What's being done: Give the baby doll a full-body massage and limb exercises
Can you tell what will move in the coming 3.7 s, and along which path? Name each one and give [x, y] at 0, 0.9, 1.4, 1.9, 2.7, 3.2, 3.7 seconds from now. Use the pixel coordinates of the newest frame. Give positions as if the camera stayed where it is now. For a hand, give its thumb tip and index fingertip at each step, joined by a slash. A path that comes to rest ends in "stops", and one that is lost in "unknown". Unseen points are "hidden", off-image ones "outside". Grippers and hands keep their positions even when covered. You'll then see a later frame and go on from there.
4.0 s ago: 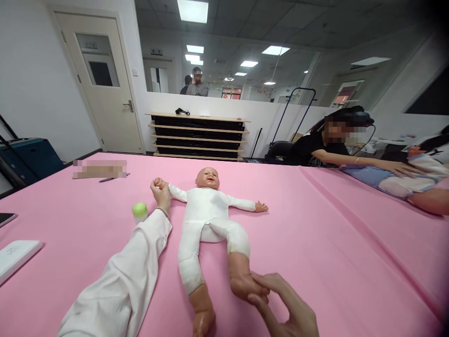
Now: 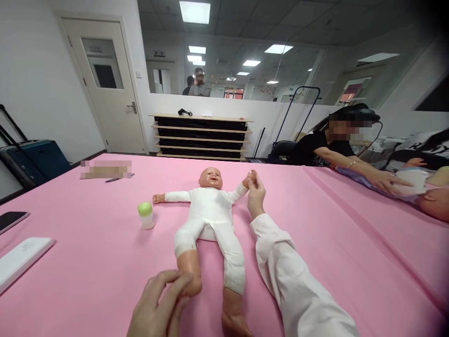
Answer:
left hand: [178, 288]/[189, 272] [166, 255]/[177, 243] unknown
right hand: [249, 180]/[252, 171] [245, 183]/[247, 175] [267, 194]/[264, 191] [254, 180]/[257, 174] [210, 188]/[206, 182] [264, 189]/[263, 187] [267, 192]/[264, 190]

